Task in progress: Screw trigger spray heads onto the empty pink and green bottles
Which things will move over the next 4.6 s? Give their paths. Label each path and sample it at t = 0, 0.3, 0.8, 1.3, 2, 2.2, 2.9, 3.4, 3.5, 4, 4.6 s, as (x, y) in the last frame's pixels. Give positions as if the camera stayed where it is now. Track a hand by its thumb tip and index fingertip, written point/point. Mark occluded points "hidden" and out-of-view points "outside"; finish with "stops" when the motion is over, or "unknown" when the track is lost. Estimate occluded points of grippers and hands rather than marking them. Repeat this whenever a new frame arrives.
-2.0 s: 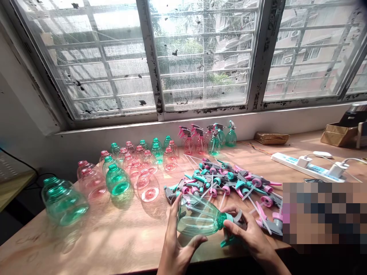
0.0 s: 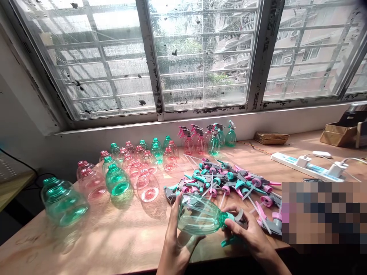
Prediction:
left hand: (198, 231)/(179, 198) (200, 231)/(180, 197) (201, 236)/(177, 198) (196, 230)/(179, 198) (197, 230)/(179, 198) (201, 235)/(179, 198) (197, 228)/(179, 198) (196, 227)/(180, 199) (195, 228)/(180, 199) (190, 222)/(181, 199) (192, 222)/(181, 199)

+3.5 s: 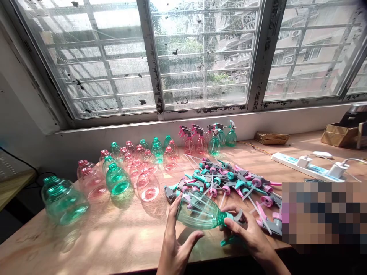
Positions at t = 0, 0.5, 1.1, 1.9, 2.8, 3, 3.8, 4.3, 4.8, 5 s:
left hand: (195, 227)/(180, 199) (190, 222)/(181, 198) (192, 222)/(181, 198) (194, 222)/(181, 201) (194, 223)/(182, 199) stops

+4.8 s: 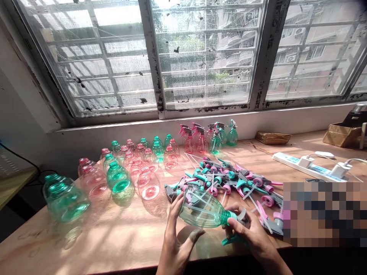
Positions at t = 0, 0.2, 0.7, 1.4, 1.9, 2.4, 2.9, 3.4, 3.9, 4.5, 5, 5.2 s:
left hand: (196, 225)/(183, 198) (195, 224)/(182, 198) (195, 226)/(182, 198) (198, 226)/(181, 197) (193, 221)/(183, 198) (191, 220)/(181, 200) (193, 223)/(182, 200) (190, 219)/(184, 198) (195, 222)/(183, 197) stops

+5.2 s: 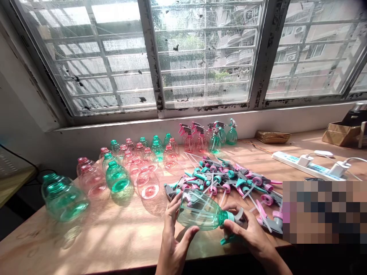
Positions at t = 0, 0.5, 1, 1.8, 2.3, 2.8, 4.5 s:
teal and grey trigger spray head: (236, 223) (236, 220) (237, 219) (236, 220) (236, 220) (236, 221) (232, 217)

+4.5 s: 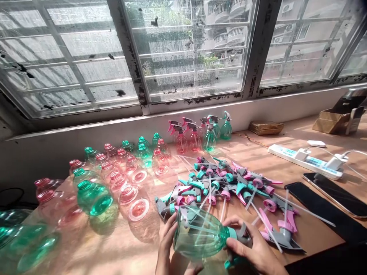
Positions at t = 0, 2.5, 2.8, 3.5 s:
green translucent plastic bottle: (200, 234) (201, 236) (200, 242) (201, 242)
left hand: (193, 259)/(177, 224) (173, 217)/(185, 208) (181, 227)/(182, 209) (176, 216)/(185, 206)

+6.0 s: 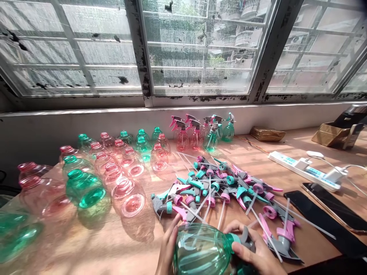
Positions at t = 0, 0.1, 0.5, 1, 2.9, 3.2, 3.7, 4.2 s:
left hand: (170, 223)/(184, 212) (170, 223)/(182, 211) (166, 216)/(181, 209) (170, 222)/(183, 208) (183, 227)/(183, 209) (180, 226)/(184, 210) (171, 229)/(180, 208) (172, 224)/(181, 206)

